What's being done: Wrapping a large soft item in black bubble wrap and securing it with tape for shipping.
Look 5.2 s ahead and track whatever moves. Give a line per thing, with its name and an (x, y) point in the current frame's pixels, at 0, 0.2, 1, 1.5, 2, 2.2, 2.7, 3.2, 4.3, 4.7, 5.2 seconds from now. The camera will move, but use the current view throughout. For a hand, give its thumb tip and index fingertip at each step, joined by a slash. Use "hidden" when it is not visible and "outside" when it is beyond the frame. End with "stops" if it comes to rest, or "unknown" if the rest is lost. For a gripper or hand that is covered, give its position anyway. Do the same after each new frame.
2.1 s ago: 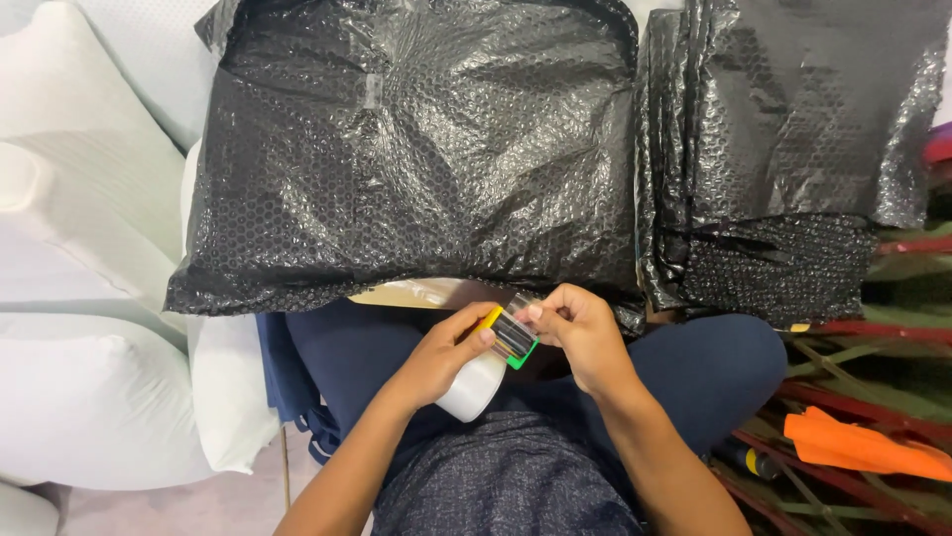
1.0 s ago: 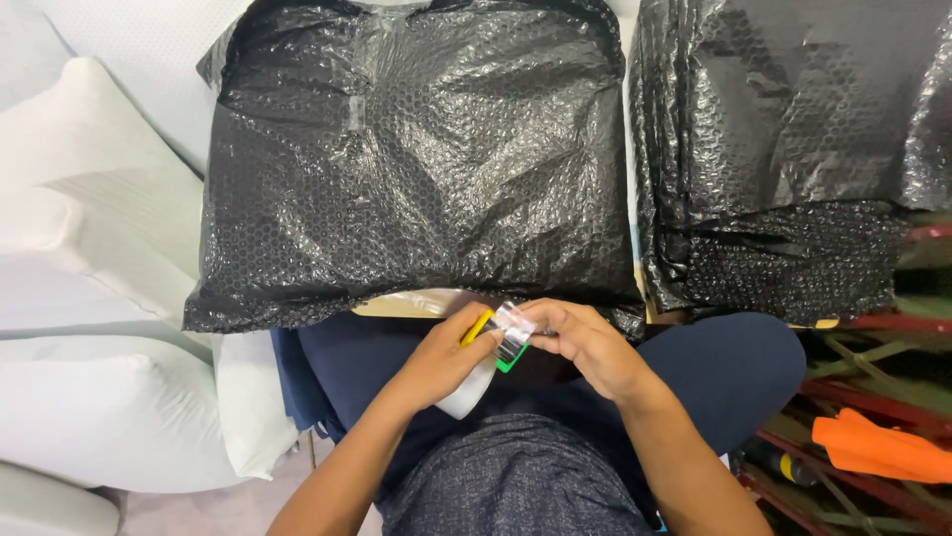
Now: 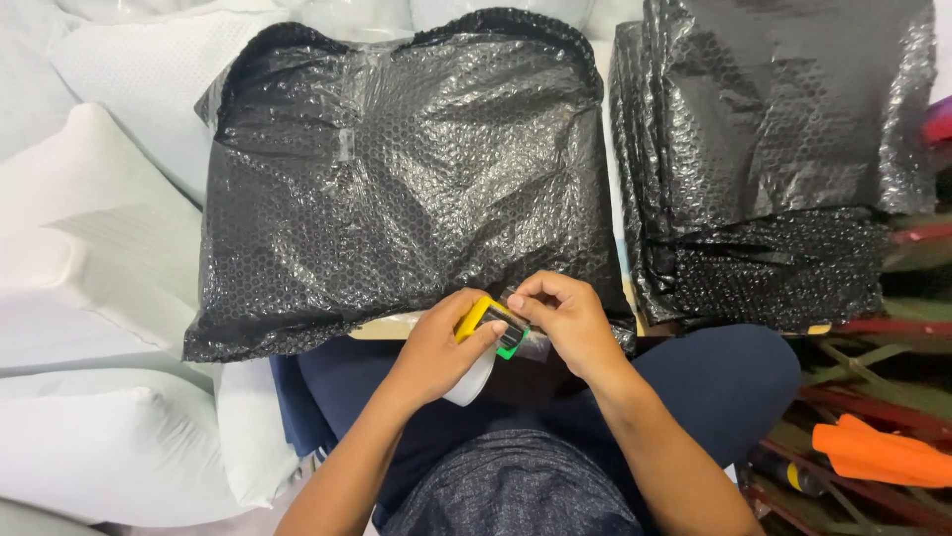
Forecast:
yellow tape dispenser with clear tape roll: (482, 348) (482, 335) (480, 299) (485, 287) (496, 279) (505, 273) (629, 270) (796, 162) (862, 165) (810, 146) (810, 146)
left hand: (502, 325)/(493, 308) (502, 312)/(491, 295) (504, 309)/(488, 278) (510, 304)/(490, 268) (530, 290)/(512, 255) (502, 236)/(513, 224) (608, 210)/(668, 232) (539, 296)/(571, 278) (513, 349)/(509, 311) (568, 333)/(568, 312) (533, 328)/(538, 331)
right hand: (507, 303)/(507, 306) (506, 289)/(507, 290) (503, 280)/(507, 278) (506, 271)/(509, 269) (559, 241)/(557, 247) (606, 275)/(573, 269) (733, 307)/(689, 285) (921, 183)/(870, 174) (842, 209)/(900, 183) (559, 318)/(593, 272) (537, 353)/(543, 286)

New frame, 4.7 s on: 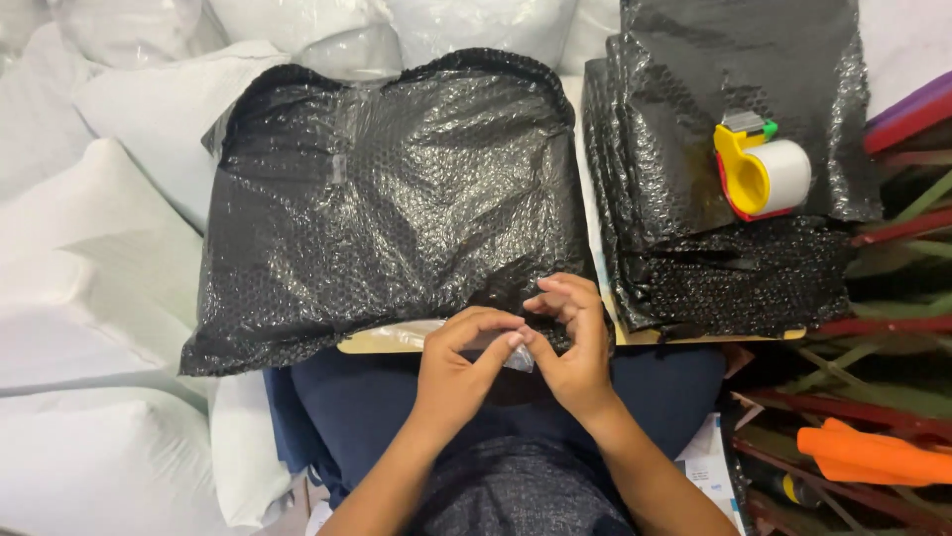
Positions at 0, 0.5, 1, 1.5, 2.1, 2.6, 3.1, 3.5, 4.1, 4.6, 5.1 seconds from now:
strip of clear tape: (515, 354) (502, 358) (484, 377) (475, 377) (469, 379) (474, 377) (473, 380) (480, 378) (473, 396) (495, 354) (505, 365)
left hand: (523, 340)/(522, 321) (495, 338)/(499, 341) (457, 351)/(461, 302) (435, 363)/(452, 304) (416, 361)/(431, 309) (414, 360)/(434, 301) (414, 354)/(433, 301) (420, 365)/(441, 302) (460, 389)/(455, 309) (467, 354)/(474, 312) (519, 359)/(525, 330)
right hand: (518, 328)/(547, 284) (501, 363)/(508, 301) (510, 345)/(505, 351) (524, 328)/(520, 383) (502, 363)/(502, 391) (494, 390)/(502, 391) (493, 386)/(482, 419) (481, 406)/(476, 408) (477, 375)/(464, 375) (506, 357)/(507, 352) (534, 367)/(532, 356)

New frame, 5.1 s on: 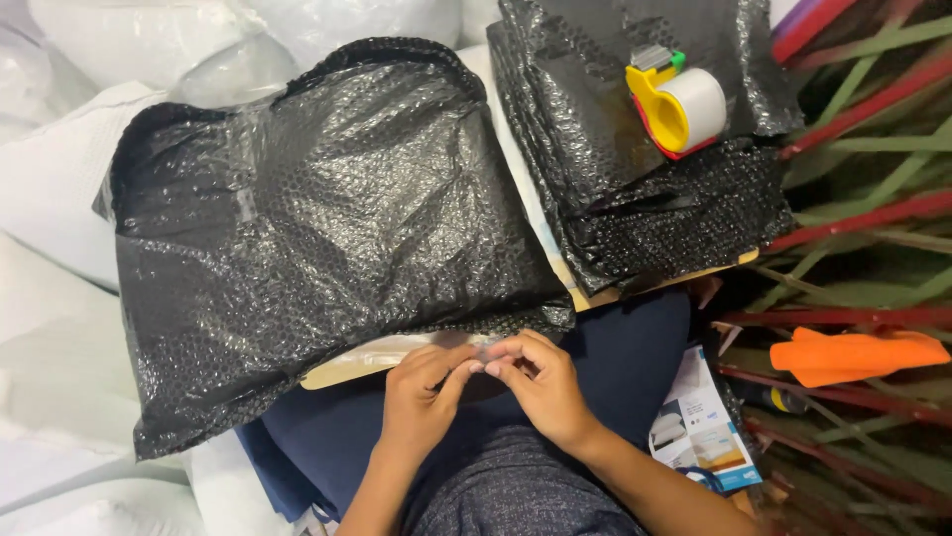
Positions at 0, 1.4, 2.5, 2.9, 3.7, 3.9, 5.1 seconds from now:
strip of clear tape: (483, 357) (545, 259) (534, 250) (533, 248) (531, 240) (531, 247) (522, 245)
left hand: (474, 368)/(472, 337) (557, 296)/(539, 273) (531, 255)/(519, 258) (528, 258)/(517, 260) (516, 257)/(513, 263) stops
right hand: (494, 369)/(489, 359) (546, 257)/(571, 233) (527, 253)/(549, 224) (526, 254)/(549, 222) (537, 247)/(548, 228) (538, 250)/(541, 247) (521, 256)/(525, 246)

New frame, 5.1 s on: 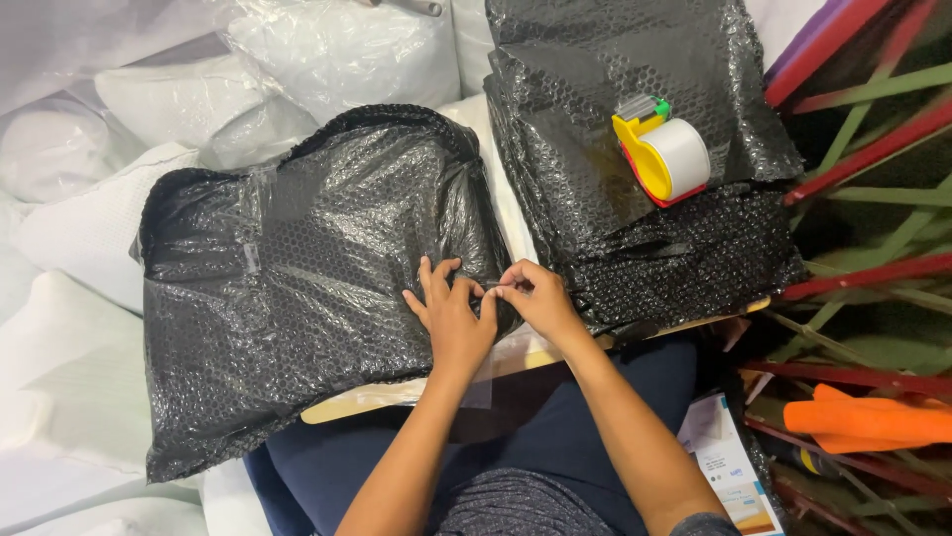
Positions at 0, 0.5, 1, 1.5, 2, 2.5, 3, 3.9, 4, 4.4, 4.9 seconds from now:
black bubble-wrapped package: (318, 277) (318, 278) (319, 277) (318, 277) (318, 279) (311, 279) (305, 281) (299, 287) (303, 284) (275, 304) (243, 315)
left hand: (491, 296)/(482, 301) (486, 295)/(479, 300) (485, 299)/(497, 294) (483, 298)/(495, 291) (484, 297)/(494, 290) (485, 293)/(494, 287) (488, 288)/(487, 273) (205, 482)/(211, 459) (223, 472)/(228, 452) (234, 498)/(219, 481) (224, 500)/(232, 487)
right hand: (501, 295)/(503, 286) (497, 291)/(507, 274) (493, 289)/(511, 272) (495, 285)/(504, 274) (507, 285)/(509, 272) (501, 326)/(499, 287) (491, 344)/(492, 290) (506, 310)/(470, 270) (512, 306)/(474, 264) (388, 367)/(357, 356) (249, 465)/(252, 469)

